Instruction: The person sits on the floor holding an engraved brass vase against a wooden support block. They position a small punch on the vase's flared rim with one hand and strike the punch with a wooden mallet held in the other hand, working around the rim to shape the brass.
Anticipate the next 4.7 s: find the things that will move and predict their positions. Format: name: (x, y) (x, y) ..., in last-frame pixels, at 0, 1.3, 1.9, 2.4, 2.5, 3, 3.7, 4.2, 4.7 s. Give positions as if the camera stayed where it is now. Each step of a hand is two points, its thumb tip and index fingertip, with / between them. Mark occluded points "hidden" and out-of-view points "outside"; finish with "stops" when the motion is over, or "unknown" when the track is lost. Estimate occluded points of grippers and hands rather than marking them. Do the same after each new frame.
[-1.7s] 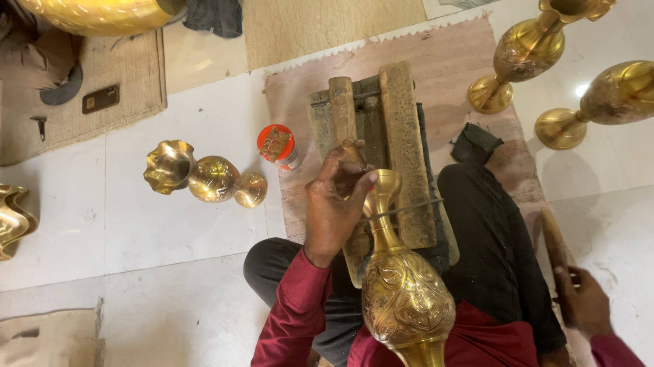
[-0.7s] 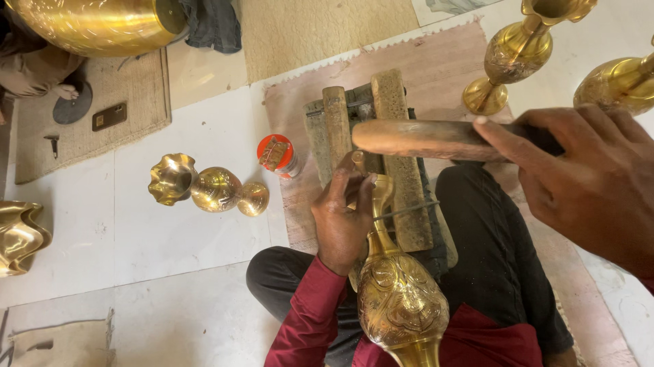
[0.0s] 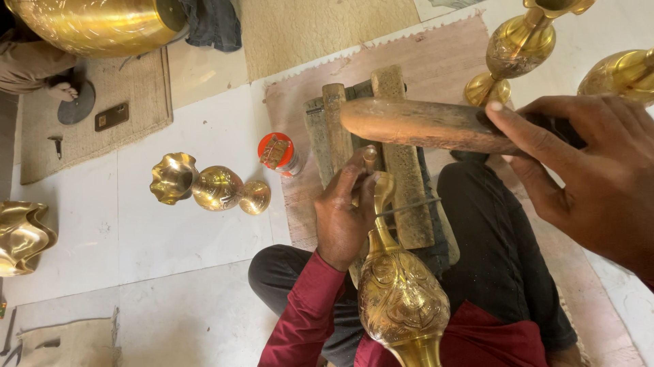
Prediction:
wooden mallet stick: (465, 127) (530, 168) (527, 185) (527, 160) (489, 155) (471, 142) (473, 163) (485, 164) (481, 121)
small metal punch: (371, 164) (416, 163) (415, 163) (411, 163) (404, 161) (379, 167) (357, 170) (343, 171) (341, 174)
left hand: (374, 177)/(368, 149) (399, 175)/(425, 144) (399, 179)/(425, 146) (396, 174)/(420, 145) (396, 172)/(413, 141) (381, 179)/(378, 151) (374, 194)/(373, 181) (359, 180)/(347, 172) (357, 181)/(339, 164)
right hand: (515, 164)/(498, 115) (525, 206)/(550, 163) (520, 224)/(547, 185) (526, 196)/(545, 145) (525, 192)/(512, 147) (526, 169)/(490, 133) (522, 181)/(475, 165) (518, 184)/(476, 152) (499, 163)/(464, 117)

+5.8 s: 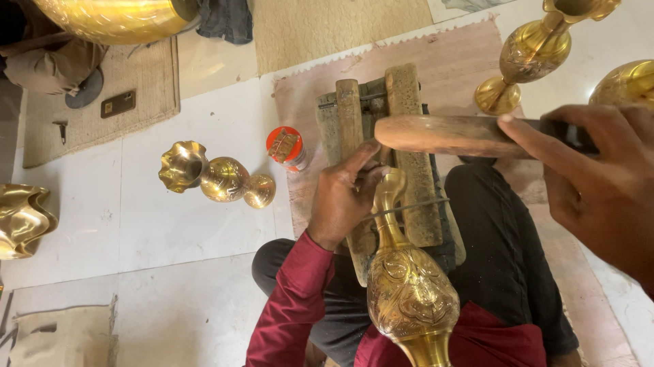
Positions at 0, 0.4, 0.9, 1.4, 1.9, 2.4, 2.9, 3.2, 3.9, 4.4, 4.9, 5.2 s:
wooden mallet stick: (496, 138) (502, 159) (475, 203) (528, 158) (496, 116) (463, 136) (473, 146) (475, 148) (445, 109) (443, 107) (458, 108) (489, 147)
small metal punch: (377, 160) (408, 156) (422, 163) (419, 163) (393, 156) (374, 167) (369, 171) (367, 174) (347, 172) (353, 168) (373, 157) (388, 164)
left hand: (384, 171)/(380, 138) (396, 173)/(414, 140) (400, 179)/(426, 149) (393, 175)/(422, 148) (387, 173)/(387, 142) (380, 177)/(374, 152) (376, 180)/(370, 167) (376, 182)/(369, 172) (362, 176)/(341, 158) (367, 173)/(348, 153) (378, 177)/(372, 145) (387, 177)/(395, 148)
right hand: (556, 157)/(513, 125) (553, 199)/(534, 156) (510, 237)/(489, 195) (530, 195)/(552, 148) (525, 161)/(529, 102) (512, 166)/(479, 122) (505, 175)/(462, 145) (520, 182)/(474, 141) (496, 138)/(448, 101) (493, 138)/(424, 103) (504, 141)/(479, 87) (547, 168)/(514, 139)

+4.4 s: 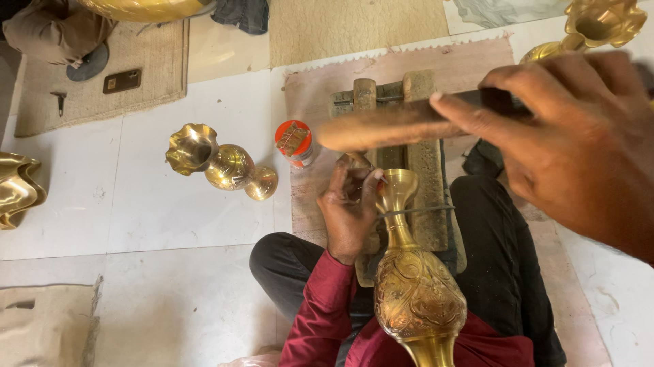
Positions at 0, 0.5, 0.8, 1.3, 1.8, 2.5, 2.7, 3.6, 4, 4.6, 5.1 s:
wooden mallet stick: (465, 114) (479, 117) (501, 159) (489, 193) (520, 135) (461, 127) (453, 134) (450, 121) (420, 107) (407, 111) (471, 134)
small metal punch: (363, 167) (385, 158) (399, 166) (414, 164) (410, 160) (378, 168) (372, 178) (343, 185) (347, 186) (354, 174) (370, 169)
left hand: (377, 174)/(360, 152) (387, 179)/(385, 146) (397, 179)/(408, 151) (396, 180)/(420, 149) (396, 178)/(406, 146) (383, 181)/(381, 164) (382, 183)/(376, 168) (365, 185)/(351, 188) (365, 183)/(349, 179) (371, 179)/(361, 169) (383, 177)/(380, 158)
right hand: (510, 150)/(448, 109) (521, 154)/(504, 98) (556, 185)/(528, 153) (534, 225)/(510, 184) (542, 173)/(548, 122) (517, 150)/(485, 104) (520, 156)/(463, 125) (489, 146)/(427, 125) (418, 139)/(371, 115) (442, 135)/(381, 110) (523, 164)/(479, 123)

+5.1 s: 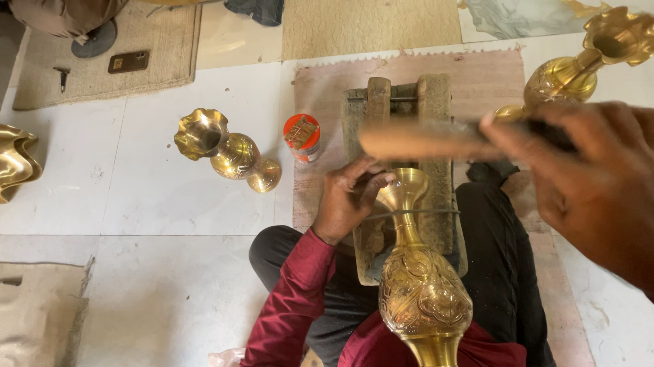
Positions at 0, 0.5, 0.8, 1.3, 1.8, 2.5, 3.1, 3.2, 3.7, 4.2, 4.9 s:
wooden mallet stick: (485, 140) (514, 153) (498, 151) (476, 125) (424, 132) (411, 162) (422, 127) (406, 129) (369, 134) (424, 112) (464, 127)
small metal punch: (379, 168) (400, 166) (394, 170) (375, 174) (365, 181) (354, 185) (345, 188) (343, 188) (346, 187) (355, 181) (373, 176)
left hand: (391, 178)/(389, 158) (392, 182)/(403, 155) (392, 182)/(402, 159) (383, 182)/(380, 164) (377, 187)/(370, 179) (378, 193)/(366, 186) (364, 187)/(339, 175) (364, 189)/(333, 175) (365, 187)/(338, 174) (368, 181)/(357, 179) (377, 184)/(378, 175)
right hand: (534, 173)/(496, 129) (556, 192)/(541, 140) (552, 177)/(522, 142) (521, 162)/(468, 119) (481, 155)/(416, 126) (444, 185)/(387, 166) (439, 148)/(388, 128) (429, 149)/(370, 128) (378, 160)/(323, 133) (415, 148)/(377, 112) (503, 158)/(440, 126)

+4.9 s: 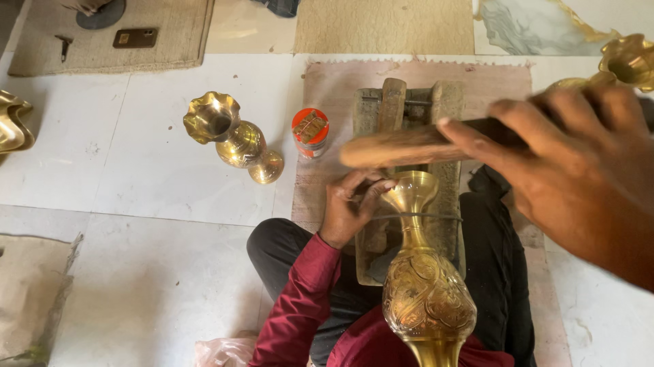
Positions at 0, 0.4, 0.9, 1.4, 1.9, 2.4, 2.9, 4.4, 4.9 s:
wooden mallet stick: (480, 136) (481, 146) (464, 143) (420, 138) (411, 145) (431, 155) (517, 145) (534, 164) (547, 180)
small metal punch: (380, 176) (394, 171) (384, 176) (372, 182) (382, 175) (394, 168) (407, 160) (408, 180) (409, 183)
left hand: (383, 185)/(385, 177) (389, 185)/(390, 175) (388, 187)/(391, 175) (383, 185)/(378, 179) (378, 188)/(367, 180) (371, 193)/(355, 179) (394, 179)/(406, 148) (399, 190)/(412, 169) (391, 196)/(412, 174)
right hand: (514, 170)/(458, 132) (533, 180)/(494, 137) (509, 174)/(475, 124) (466, 162)/(408, 127) (417, 174)/(365, 139) (450, 171)/(398, 147) (549, 179)/(537, 125) (561, 197)/(555, 144) (545, 204)/(565, 153)

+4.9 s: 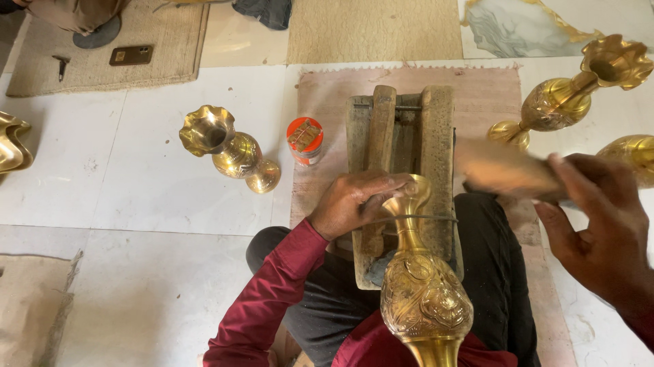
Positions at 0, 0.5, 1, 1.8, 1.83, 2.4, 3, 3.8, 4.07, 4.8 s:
wooden mallet stick: (536, 178) (528, 180) (560, 156) (531, 177) (529, 179) (556, 190) (554, 195) (557, 183) (539, 194) (571, 217)
small metal punch: (404, 187) (411, 170) (418, 165) (423, 173) (423, 175) (429, 186) (439, 169) (442, 166) (445, 169) (447, 184)
left hand: (387, 200)/(406, 177) (395, 186)/(414, 164) (402, 182)/(424, 151) (410, 190)/(428, 160) (410, 189)/(428, 161) (400, 197)/(433, 175) (419, 184)/(443, 158) (422, 182)/(449, 152) (424, 186)/(449, 157) (427, 195)/(455, 174)
right hand: (536, 201)/(552, 152) (554, 212)/(547, 169) (553, 195)/(582, 146) (545, 212)/(552, 163) (545, 214)/(552, 164) (551, 221)/(575, 186) (553, 233)/(576, 187) (558, 217)/(584, 175) (553, 231)/(564, 183) (545, 243)/(569, 219)

